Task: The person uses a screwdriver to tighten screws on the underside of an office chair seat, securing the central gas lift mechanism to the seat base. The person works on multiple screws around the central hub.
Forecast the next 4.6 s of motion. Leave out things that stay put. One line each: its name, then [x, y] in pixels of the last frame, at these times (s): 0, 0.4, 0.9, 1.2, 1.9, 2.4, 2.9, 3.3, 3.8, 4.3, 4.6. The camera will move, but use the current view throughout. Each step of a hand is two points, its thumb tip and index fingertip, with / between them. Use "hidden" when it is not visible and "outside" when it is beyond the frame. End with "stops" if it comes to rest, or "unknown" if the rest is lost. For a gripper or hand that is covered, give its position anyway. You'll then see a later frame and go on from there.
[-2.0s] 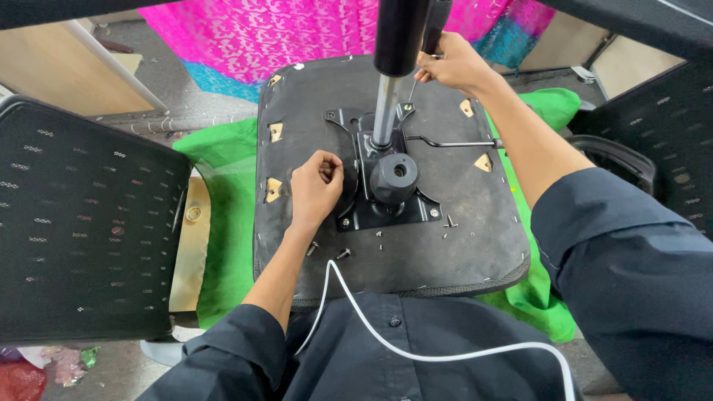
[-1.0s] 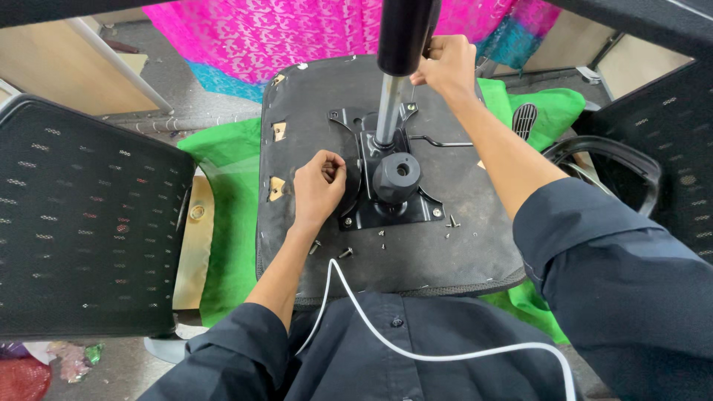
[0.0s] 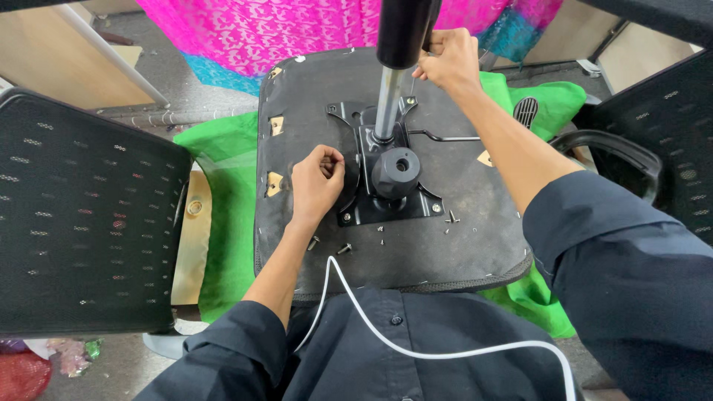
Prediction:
black-handled screwdriver: [427, 39] [431, 35] [433, 34] [435, 36] [429, 38] [459, 55] [489, 107] [511, 165] [509, 171] stops
metal bolt: [313, 243] [313, 243] [313, 243] [313, 243] [313, 243] [313, 243] [313, 243] [313, 243] [323, 238] [321, 224] [324, 224]
left hand: [340, 162]/[338, 160] [340, 161]/[337, 157] [340, 160]/[337, 158] [340, 160]/[337, 158] [340, 161]/[337, 159] [339, 162]/[338, 158] [344, 171]/[346, 159] [333, 179]/[335, 166] [329, 238]/[320, 217] [322, 217]/[325, 207] [329, 223]/[327, 210]
right hand: [416, 44]/[416, 49] [420, 42]/[422, 53] [419, 56]/[416, 56] [421, 49]/[426, 53] [419, 43]/[417, 50] [442, 57]/[442, 60] [476, 102]/[468, 100] [505, 157]/[496, 157] [502, 166]/[493, 164] stops

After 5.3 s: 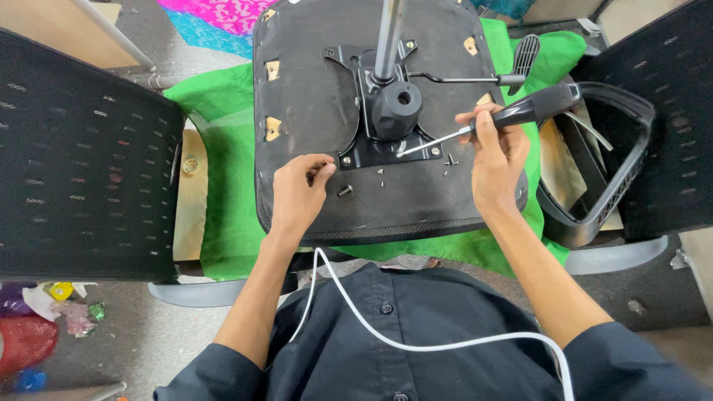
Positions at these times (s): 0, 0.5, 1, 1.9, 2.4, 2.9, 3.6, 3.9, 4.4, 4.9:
black-handled screwdriver: [497, 119] [429, 107] [365, 87] [264, 70] [241, 68] [242, 68] [232, 77] stops
metal bolt: [331, 163] [262, 137] [254, 139] [253, 137] [254, 137] [254, 137] [251, 138] [247, 136] [250, 137] [245, 137]
left hand: [332, 167]/[329, 157] [264, 134]/[259, 128] [265, 139]/[251, 119] [263, 139]/[243, 119] [264, 142]/[238, 117] [263, 141]/[239, 119] [266, 138]/[250, 127] [264, 136]/[255, 131] [264, 140]/[253, 130] [262, 134]/[253, 130]
right hand: [485, 117]/[477, 113] [405, 114]/[402, 110] [340, 98]/[340, 93] [244, 76]/[253, 78] [225, 81]/[237, 83] [228, 81]/[238, 83] [216, 109]/[250, 90] [213, 105]/[237, 90] [220, 101]/[249, 90] [224, 99]/[223, 75]

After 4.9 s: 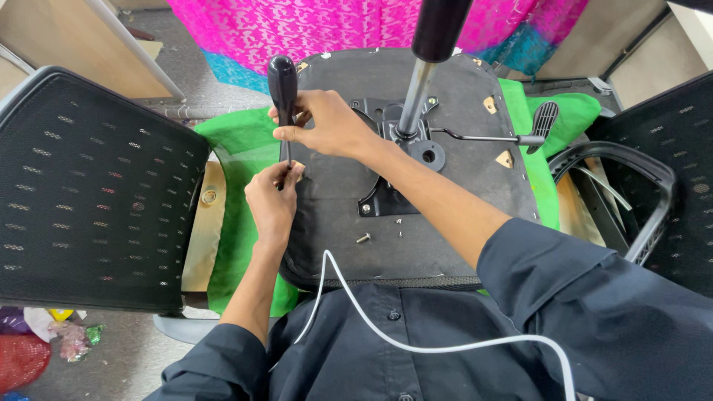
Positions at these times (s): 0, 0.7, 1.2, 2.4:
left hand: [300, 166]/[292, 162] [301, 172]/[290, 155] [294, 162]/[287, 158] [301, 174]/[267, 140]
right hand: [276, 135]/[276, 114] [271, 136]/[296, 115] [279, 133]/[278, 109] [283, 131]/[294, 110]

